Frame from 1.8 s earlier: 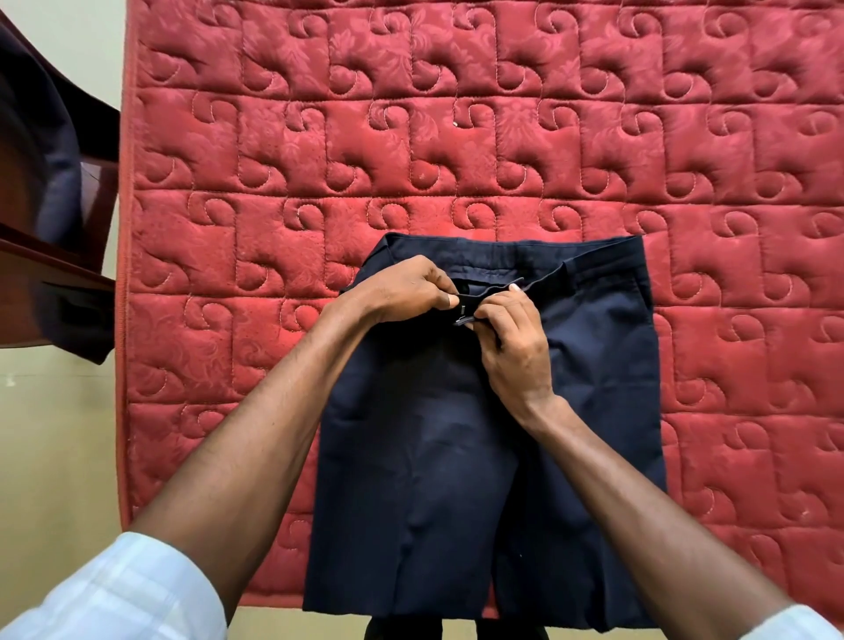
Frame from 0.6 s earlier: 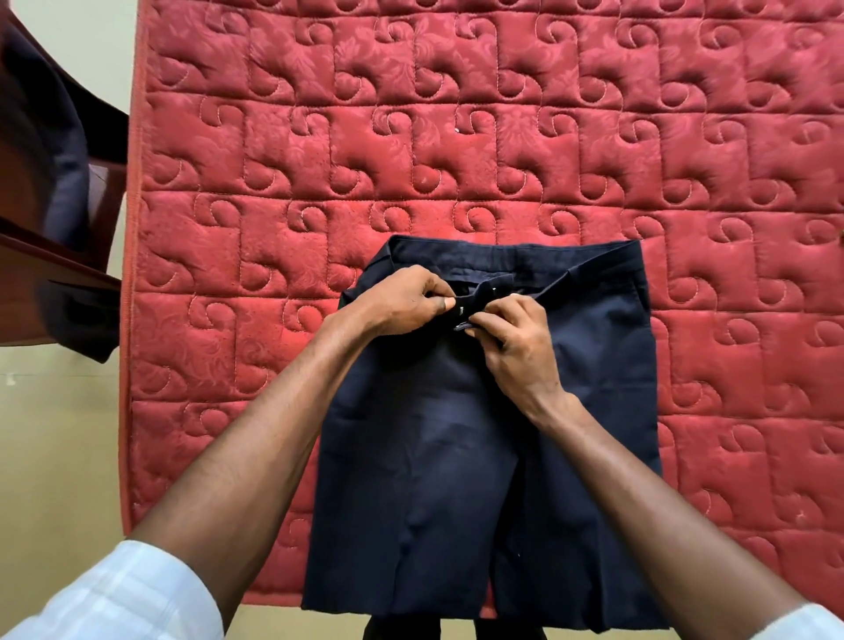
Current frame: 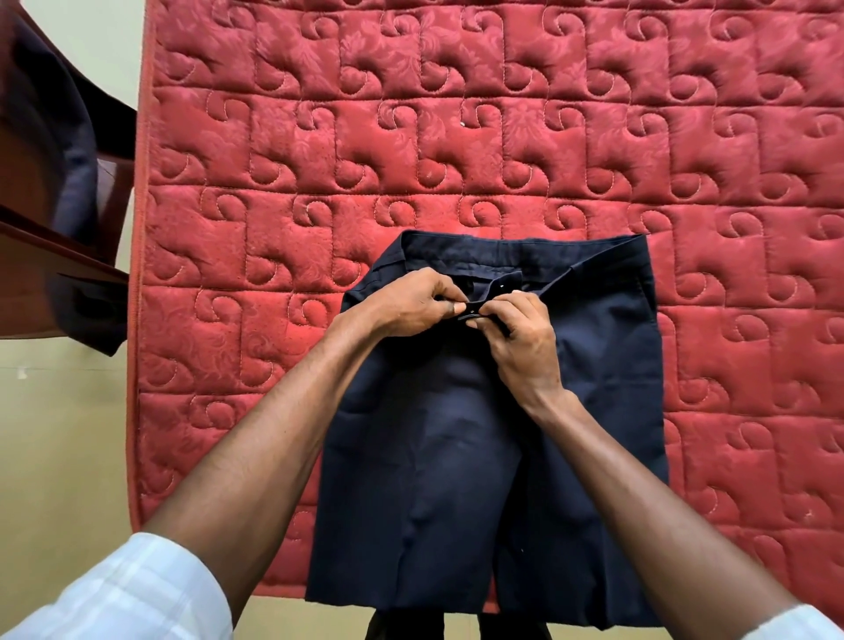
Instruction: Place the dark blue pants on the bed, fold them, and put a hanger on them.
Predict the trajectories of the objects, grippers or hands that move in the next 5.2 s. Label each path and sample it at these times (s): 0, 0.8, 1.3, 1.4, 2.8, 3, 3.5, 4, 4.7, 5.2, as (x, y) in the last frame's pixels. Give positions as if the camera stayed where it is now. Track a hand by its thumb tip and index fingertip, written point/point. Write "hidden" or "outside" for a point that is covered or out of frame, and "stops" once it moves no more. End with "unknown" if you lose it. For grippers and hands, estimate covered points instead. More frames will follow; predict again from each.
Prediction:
left hand: (460, 308)/(468, 312) (461, 312)/(467, 315) (461, 314)/(469, 322) (460, 314)/(467, 320) (455, 313)/(472, 307) (509, 292)/(487, 305) (499, 298)/(499, 308) (501, 297)/(501, 306) (484, 269)/(459, 297) (419, 219)/(399, 236)
right hand: (475, 317)/(486, 313) (469, 316)/(477, 309) (468, 316)/(477, 314) (471, 316)/(481, 312) (530, 305)/(533, 284) (530, 302)/(531, 293) (518, 306)/(524, 297) (510, 310)/(516, 301) (524, 295)/(538, 291) (555, 265)/(577, 268)

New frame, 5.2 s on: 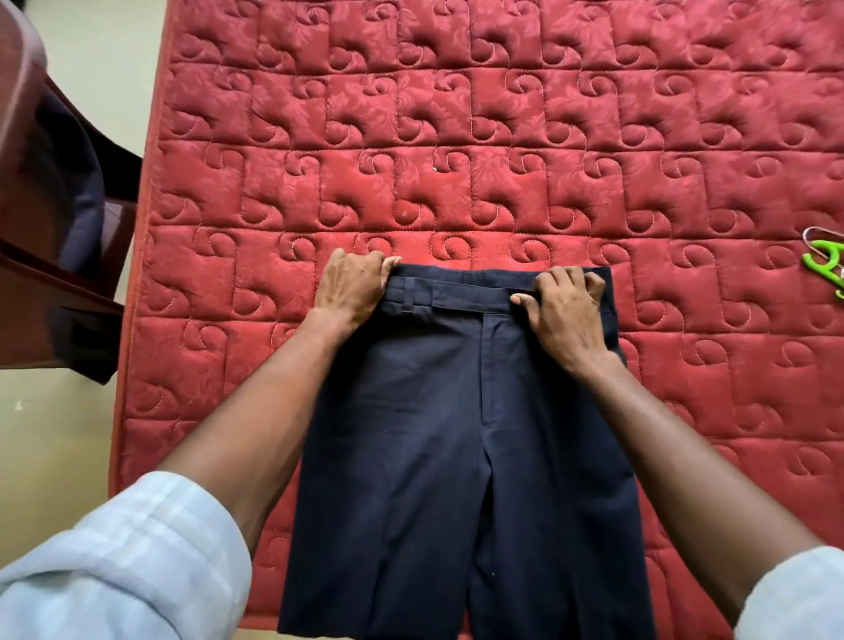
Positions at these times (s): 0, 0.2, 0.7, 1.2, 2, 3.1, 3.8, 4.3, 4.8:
dark blue pants: (470, 451) (469, 454) (473, 467) (494, 617) hidden hidden hidden hidden hidden
left hand: (392, 254)/(375, 269) (397, 284)/(371, 286) (362, 277)/(344, 279) (330, 438)/(309, 450) unknown
right hand: (519, 294)/(541, 297) (547, 296)/(586, 276) (602, 303)/(613, 293) (738, 422)/(745, 432) unknown

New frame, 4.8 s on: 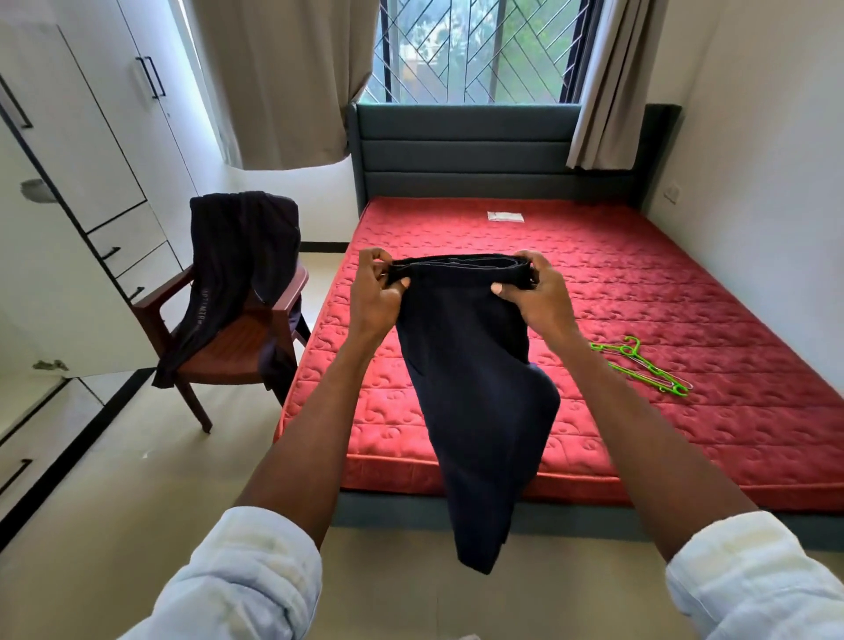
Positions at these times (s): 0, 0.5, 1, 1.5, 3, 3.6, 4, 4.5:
dark blue pants: (477, 396) (470, 362) (584, 296) (770, 167) (429, 379) (471, 393) (479, 400) (480, 390)
left hand: (405, 284)/(393, 266) (425, 218)/(417, 196) (565, 123)/(561, 96) (683, 28)/outside (331, 414)/(322, 408) (388, 397)/(373, 380) (430, 380)/(432, 372) (422, 378)/(422, 368)
right hand: (494, 292)/(510, 263) (521, 252)/(530, 228) (649, 141)/(662, 128) outside (369, 387)/(362, 372) (452, 392)/(455, 392) (468, 384)/(467, 377) (440, 363)/(438, 366)

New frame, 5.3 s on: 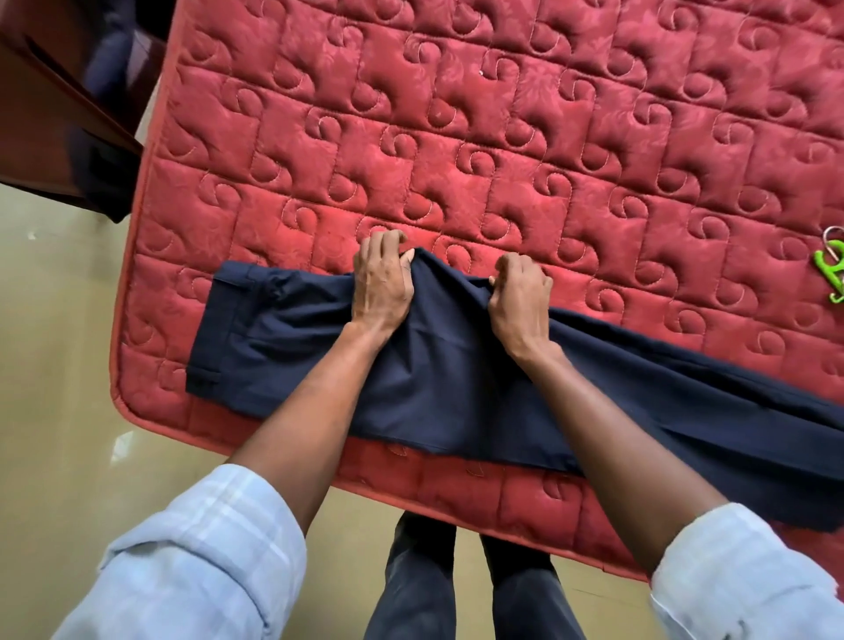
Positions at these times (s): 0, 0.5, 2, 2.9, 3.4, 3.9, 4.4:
dark blue pants: (508, 389) (512, 378) (599, 418) (572, 404) (577, 399) (581, 397) (588, 398)
left hand: (402, 253)/(400, 247) (424, 307)/(406, 276) (729, 380)/(729, 371) (772, 454)/(768, 410) (681, 364)/(693, 350) (691, 375)/(718, 367) (709, 379)/(715, 369)
right hand: (501, 280)/(500, 275) (583, 342)/(603, 317) outside outside outside/(843, 418) outside (841, 416)/outside

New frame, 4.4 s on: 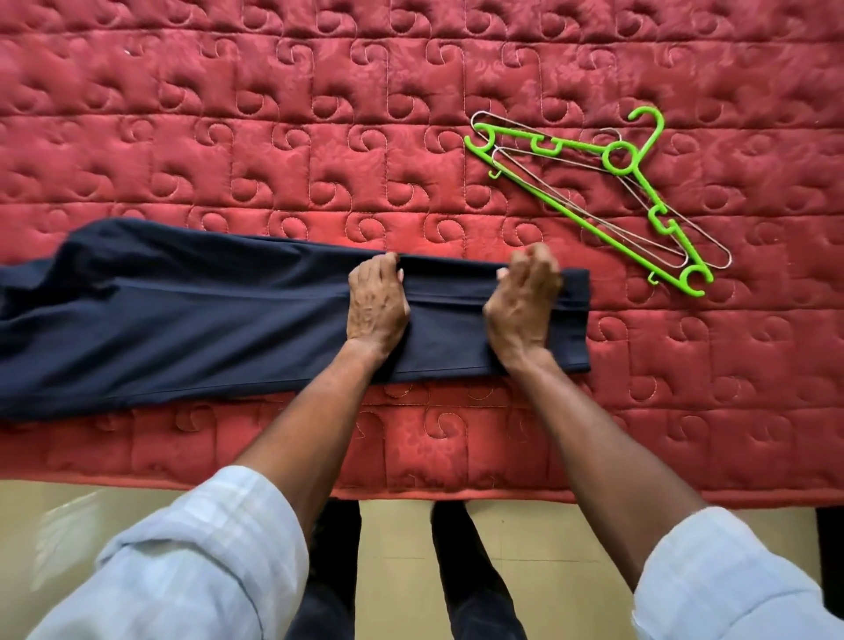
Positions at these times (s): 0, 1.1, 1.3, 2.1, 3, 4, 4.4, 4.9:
dark blue pants: (237, 314) (266, 320) (259, 316) (189, 307) (232, 311) (238, 318) (242, 319) (209, 333)
left hand: (392, 275)/(393, 264) (208, 263)/(222, 231) (118, 262)/(119, 227) outside (59, 322)/(16, 300) (469, 328)/(438, 282) (484, 327)/(461, 284) (474, 298)/(479, 315)
right hand: (512, 277)/(518, 258) (238, 299)/(229, 256) (230, 282)/(233, 253) (122, 254)/(113, 218) (142, 300)/(168, 259) (493, 321)/(517, 287) (556, 320)/(590, 317) (541, 316)/(550, 311)

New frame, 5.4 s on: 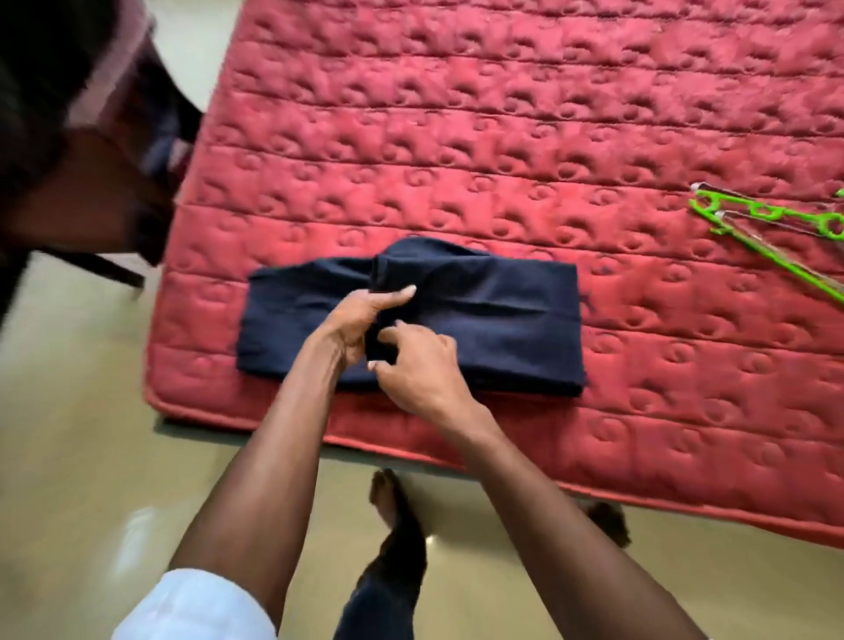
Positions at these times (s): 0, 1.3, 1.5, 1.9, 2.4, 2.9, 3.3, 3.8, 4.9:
dark blue pants: (429, 321) (379, 322) (377, 319) (376, 318) (542, 344) (640, 352) (634, 351) stops
green plastic hanger: (785, 238) (785, 238) (785, 238) (785, 238) (785, 238) (785, 238) (785, 238) (785, 238) (763, 261)
left hand: (417, 291)/(416, 304) (333, 328)/(303, 294) (360, 352)/(369, 303) (423, 343)/(418, 302) (615, 373)/(584, 332) (652, 372)/(627, 340) (588, 366)/(565, 329) (657, 348)/(641, 339) (790, 327)/(780, 288)
right hand: (374, 357)/(378, 343) (476, 313)/(506, 291) (484, 316)/(520, 319) (484, 321)/(489, 328) (676, 360)/(670, 351) (700, 367)/(717, 331) (679, 368)/(690, 337) (704, 364)/(727, 342) outside

